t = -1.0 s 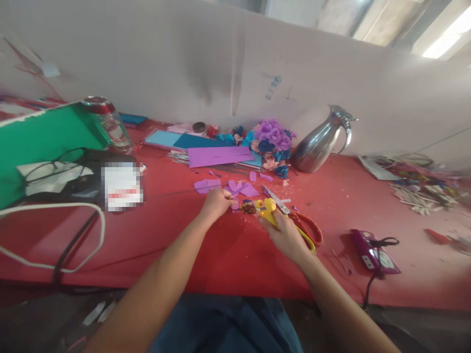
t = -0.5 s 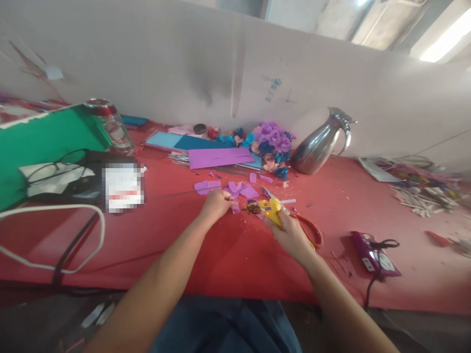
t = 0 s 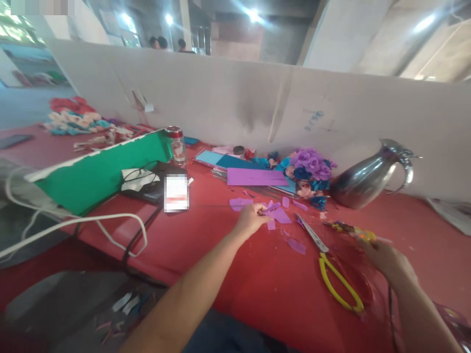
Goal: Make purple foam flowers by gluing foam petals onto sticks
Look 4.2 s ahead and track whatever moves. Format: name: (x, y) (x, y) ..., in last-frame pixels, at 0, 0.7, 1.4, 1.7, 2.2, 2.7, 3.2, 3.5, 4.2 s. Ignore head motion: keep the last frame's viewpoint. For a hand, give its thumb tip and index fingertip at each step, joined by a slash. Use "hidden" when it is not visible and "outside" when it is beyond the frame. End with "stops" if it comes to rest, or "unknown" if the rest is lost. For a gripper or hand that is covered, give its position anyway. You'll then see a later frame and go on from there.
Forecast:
yellow hot glue gun: (335, 240) (366, 240) stops
purple foam flower on a stick: (268, 216) (269, 211) (276, 198) (279, 200) (276, 199) (280, 201) (282, 203) (286, 204) (287, 205)
purple foam petal piece: (280, 215) (278, 213) (286, 209) stops
left hand: (273, 220)/(269, 218) (280, 221)/(273, 214) (275, 201)/(271, 202) (278, 206)/(272, 207) (279, 209)/(274, 206) (283, 213)/(278, 211) (285, 217)/(280, 215) stops

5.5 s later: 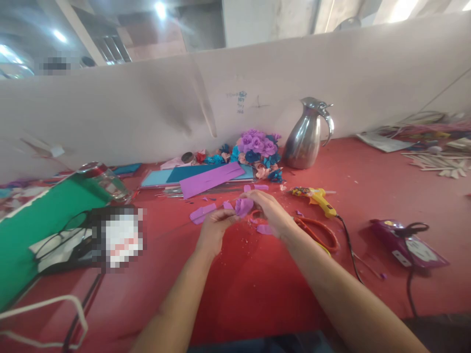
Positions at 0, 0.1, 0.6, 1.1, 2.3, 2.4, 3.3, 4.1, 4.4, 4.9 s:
right hand: (247, 194)/(243, 202) (245, 200)/(242, 206) (247, 202)/(243, 198) (246, 206)/(244, 197) (246, 204)/(246, 194) (246, 202)/(246, 193) (236, 211)/(238, 212) (234, 210)/(238, 208) (234, 209)/(236, 213) (246, 206)/(241, 199)

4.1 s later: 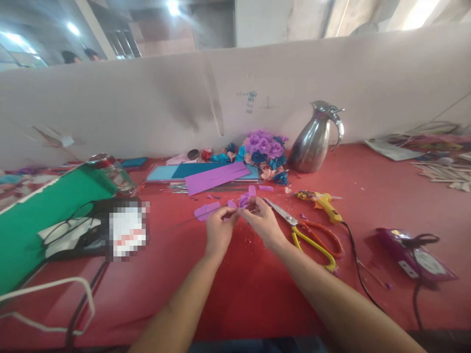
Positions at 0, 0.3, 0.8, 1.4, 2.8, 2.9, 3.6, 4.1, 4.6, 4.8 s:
purple foam flower on a stick: (244, 201) (245, 201) (240, 202) (243, 206) (244, 208) (244, 208) (243, 214) stops
right hand: (240, 209)/(243, 207) (239, 208)/(241, 212) (252, 206)/(247, 198) (248, 205)/(246, 208) (249, 208)/(244, 210) (249, 208)/(243, 210) (250, 214)/(243, 215) stops

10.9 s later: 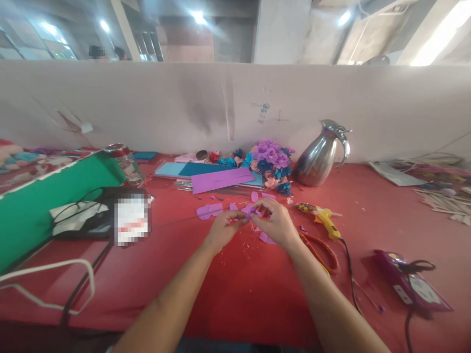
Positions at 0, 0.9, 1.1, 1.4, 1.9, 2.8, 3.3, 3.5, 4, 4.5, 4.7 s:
purple foam flower on a stick: (249, 210) (247, 211) (243, 210) (233, 206) (239, 204) (236, 207) (237, 207) (237, 207) (237, 205) (245, 211) (250, 213)
left hand: (251, 219)/(252, 218) (251, 219)/(249, 224) (246, 215)/(247, 218) (239, 212)/(239, 210) (242, 213)/(243, 210) (242, 212)/(242, 212) (242, 213)/(242, 213) (243, 214)/(241, 211) (241, 212)/(240, 214) (246, 216)/(249, 217) (249, 221)/(253, 221)
right hand: (254, 215)/(251, 213) (249, 218)/(244, 209) (247, 212)/(248, 200) (244, 215)/(240, 210) (241, 217)/(237, 219) (241, 217)/(238, 221) (244, 218)/(239, 222) (245, 218)/(238, 221) (243, 216)/(237, 218) (251, 205)/(246, 210) (252, 206)/(247, 211)

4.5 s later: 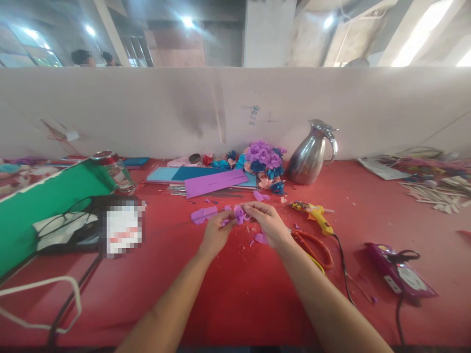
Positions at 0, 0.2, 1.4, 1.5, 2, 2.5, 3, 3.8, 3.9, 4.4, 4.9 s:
purple foam flower on a stick: (239, 213) (243, 215) (245, 214) (241, 211) (235, 209) (236, 212) (236, 211) (236, 212) (237, 211) (230, 207) (227, 204)
left hand: (240, 218)/(243, 219) (243, 223)/(248, 222) (245, 223)/(247, 222) (241, 219)/(243, 217) (234, 214)/(235, 213) (234, 215)/(237, 213) (232, 214)/(235, 213) stops
right hand: (244, 207)/(240, 212) (246, 208)/(241, 213) (252, 201)/(246, 205) (250, 204)/(247, 204) (239, 213)/(239, 212) (243, 212)/(239, 214) (240, 213)/(239, 214) (241, 215)/(240, 219) (240, 215)/(240, 221) (239, 218)/(237, 219) (235, 220)/(230, 223)

